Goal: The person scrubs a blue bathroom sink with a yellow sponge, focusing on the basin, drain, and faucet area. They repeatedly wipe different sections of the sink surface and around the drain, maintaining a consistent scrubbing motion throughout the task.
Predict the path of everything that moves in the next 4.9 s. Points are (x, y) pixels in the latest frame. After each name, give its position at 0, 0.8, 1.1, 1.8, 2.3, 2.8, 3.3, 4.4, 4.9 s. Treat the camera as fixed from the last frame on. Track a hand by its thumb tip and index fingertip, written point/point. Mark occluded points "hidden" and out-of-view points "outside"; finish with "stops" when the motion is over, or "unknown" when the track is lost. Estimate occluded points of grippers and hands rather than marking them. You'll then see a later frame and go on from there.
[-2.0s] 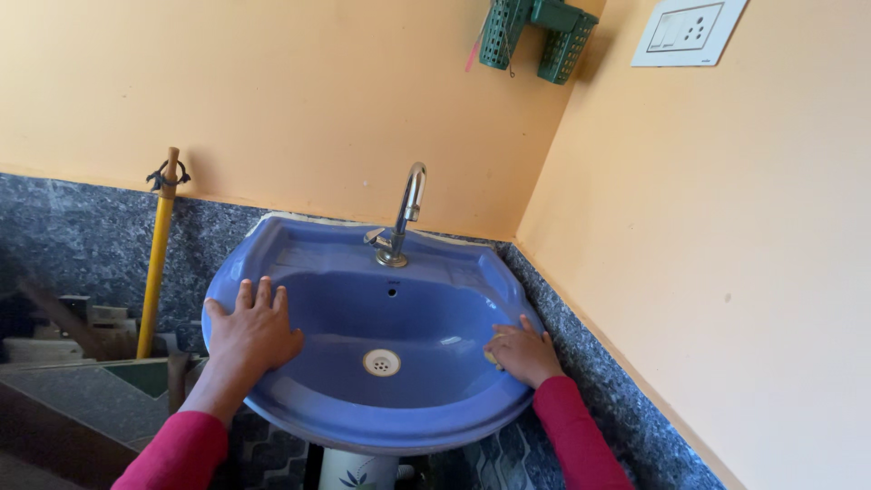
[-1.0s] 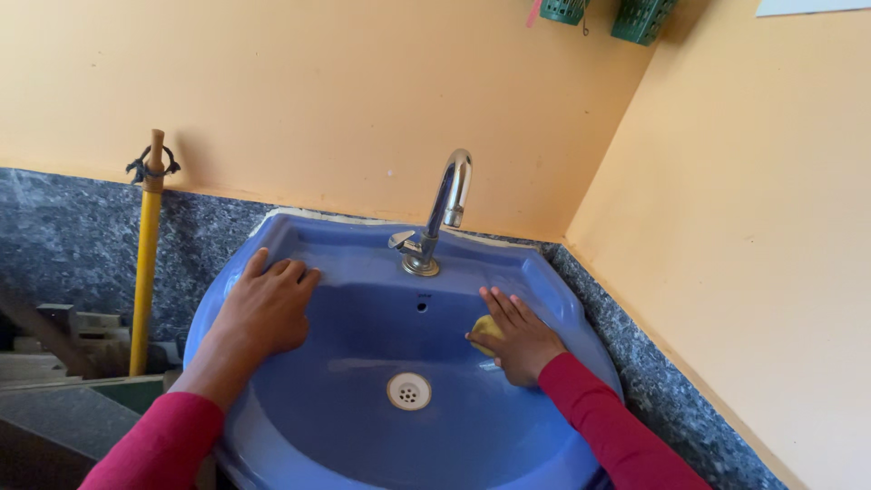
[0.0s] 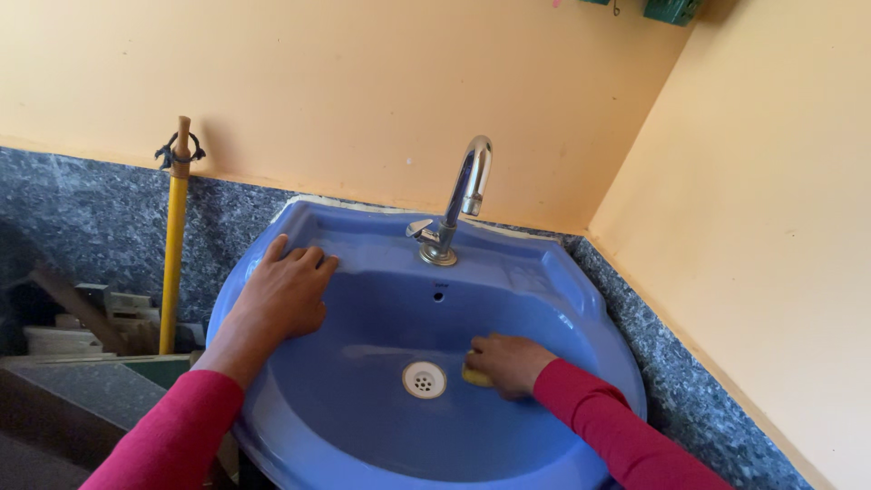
yellow sponge: (478, 372) (463, 314) (445, 343) (399, 304) (372, 305) (353, 306) (342, 305) (368, 369) (385, 400)
left hand: (312, 296)/(332, 258) (314, 295)/(331, 258) (320, 296)/(331, 255) (324, 273)/(300, 254) (318, 264)/(292, 224) (314, 266)/(293, 228) (305, 263)/(294, 231) (300, 262)/(294, 231) (298, 260)/(292, 239)
right hand: (500, 377)/(476, 362) (472, 334)/(476, 310) (461, 350)/(458, 326) (412, 324)/(414, 295) (391, 322)/(381, 293) (364, 323)/(360, 298) (341, 313)/(347, 282) (355, 370)/(357, 335) (364, 395)/(370, 366)

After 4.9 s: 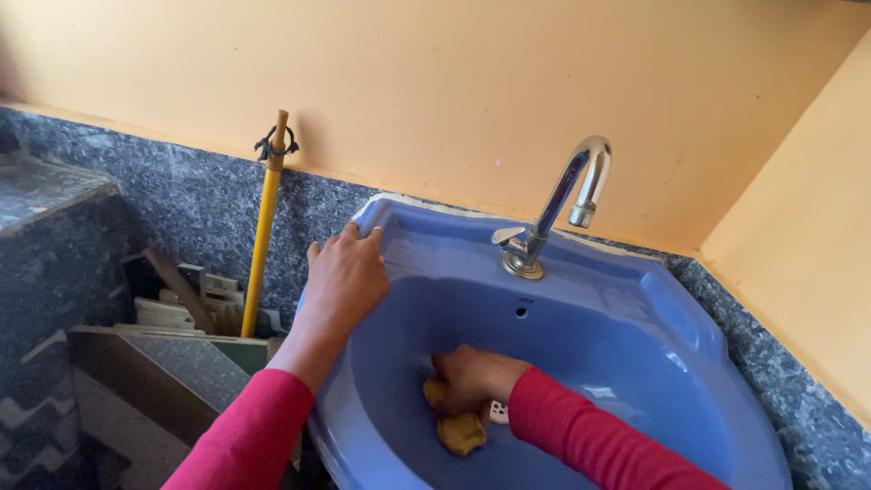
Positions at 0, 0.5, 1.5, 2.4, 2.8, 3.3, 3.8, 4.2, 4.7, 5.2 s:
yellow sponge: (453, 419) (472, 442) (593, 464) (567, 288) (572, 285) (598, 287) (630, 296) (581, 308) (549, 301) (540, 295)
left hand: (378, 259)/(374, 236) (389, 261)/(371, 230) (390, 264)/(370, 235) (433, 278)/(431, 261) (454, 270)/(425, 279) (450, 257)/(435, 220) (446, 258)/(427, 232) (446, 254)/(424, 227) (449, 258)/(428, 224) (451, 263)/(428, 227)
right hand: (431, 411)/(439, 379) (458, 437)/(462, 404) outside/(587, 447) (572, 307)/(592, 276) (568, 299)/(589, 270) (596, 297)/(606, 281) (611, 299)/(625, 287) (581, 325)/(581, 286) (545, 323)/(560, 284) (535, 315)/(548, 282)

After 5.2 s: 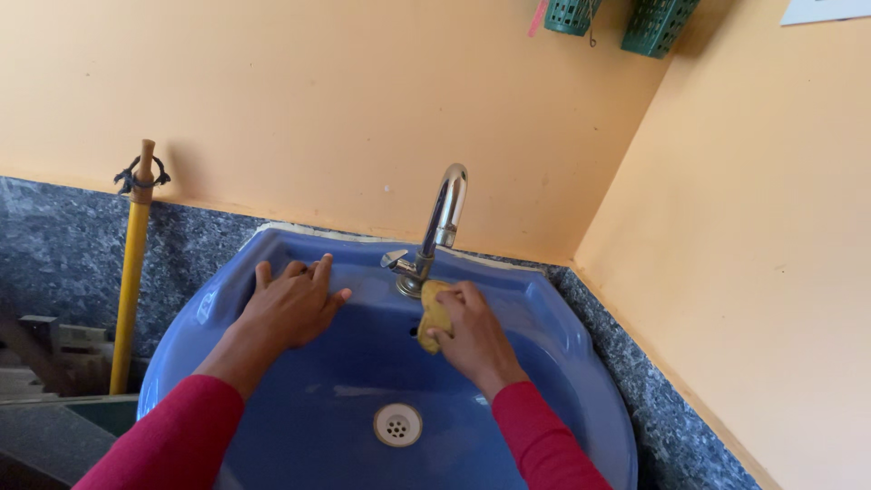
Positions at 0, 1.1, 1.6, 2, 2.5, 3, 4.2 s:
yellow sponge: (433, 314) (463, 288) (495, 295) (505, 278) (475, 272) (455, 274) (536, 283)
right hand: (429, 335)/(439, 302) (446, 313)/(455, 292) (481, 301)/(488, 298) (489, 301)/(492, 291) (463, 291)/(470, 303) (444, 291)/(452, 291) (523, 298)/(549, 275)

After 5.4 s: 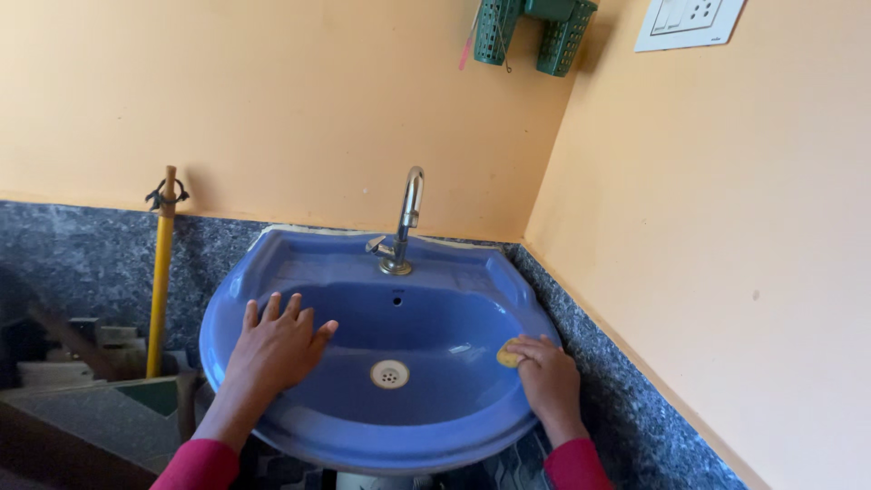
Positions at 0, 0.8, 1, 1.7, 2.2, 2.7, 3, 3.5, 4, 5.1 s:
yellow sponge: (510, 354) (481, 384) (416, 400) (410, 409) (481, 389) (386, 415) (401, 424) hidden hidden hidden
left hand: (331, 327)/(306, 317) (327, 352)/(312, 324) (324, 351)/(314, 323) (329, 356)/(312, 316) (331, 354)/(312, 315) (330, 353)/(314, 317) (332, 356)/(314, 321) (408, 414)/(386, 434) (279, 342)/(274, 324) (327, 256)/(303, 231)
right hand: (524, 356)/(508, 346) (496, 387)/(486, 373) (424, 416)/(429, 390) (417, 419)/(426, 395) (494, 395)/(495, 376) (406, 409)/(413, 385) (482, 360)/(487, 353) (481, 367)/(479, 371) (478, 371)/(478, 380) (438, 282)/(444, 266)

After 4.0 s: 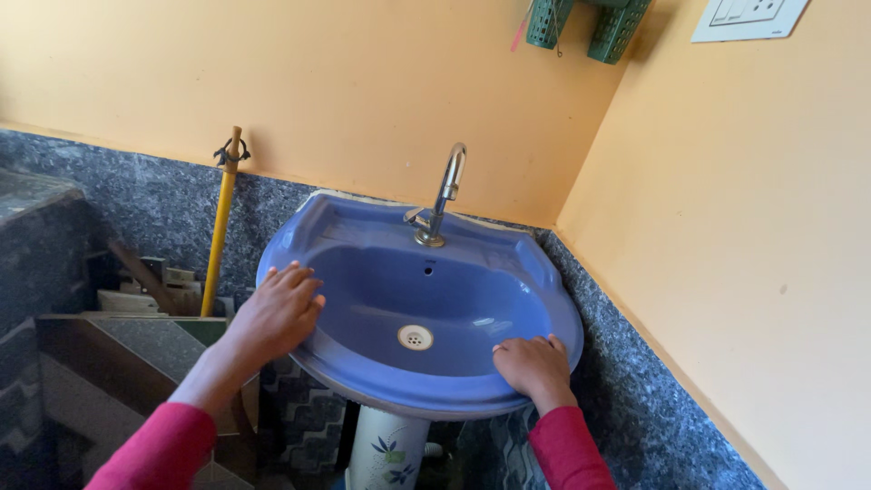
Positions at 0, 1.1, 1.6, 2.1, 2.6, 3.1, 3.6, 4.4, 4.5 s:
yellow sponge: hidden hidden (369, 237) (394, 247) stops
left hand: (320, 300)/(316, 284) (364, 230)/(344, 205) (378, 245)/(367, 243) (375, 254)/(386, 241) (374, 254)/(385, 240) (375, 259)/(396, 247) (377, 248)/(387, 242) (332, 216)/(322, 207) (330, 219)/(320, 211)
right hand: (501, 348)/(499, 358) (467, 264)/(473, 250) (474, 257)/(476, 252) (472, 259)/(475, 255) (469, 257)/(472, 255) (467, 258)/(472, 255) (466, 258)/(471, 256) (392, 263)/(396, 238) (391, 264)/(397, 238)

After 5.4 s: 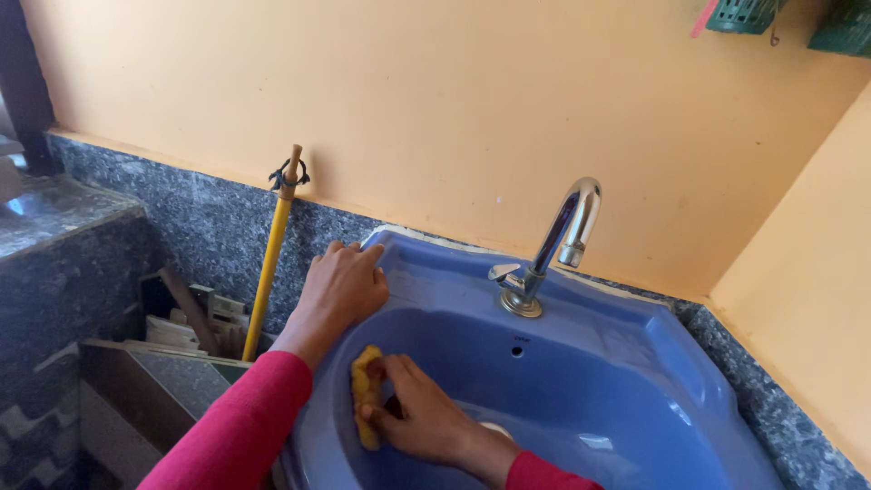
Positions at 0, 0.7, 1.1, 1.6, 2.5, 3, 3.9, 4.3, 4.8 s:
yellow sponge: (366, 395) (367, 411) (425, 378) (428, 380) (570, 396) (575, 374) outside outside outside
left hand: (377, 273)/(373, 257) (376, 273)/(376, 253) (378, 274)/(378, 252) (379, 278)/(378, 257) (397, 306)/(391, 313) (403, 310)/(391, 318) (406, 310)/(387, 317) (412, 306)/(388, 310) (409, 299)/(390, 299)
right hand: (367, 408)/(375, 366) (377, 431)/(378, 393) (446, 393)/(439, 355) (457, 387)/(439, 354) (589, 411)/(572, 385) (592, 395)/(601, 360) outside outside outside/(440, 484)

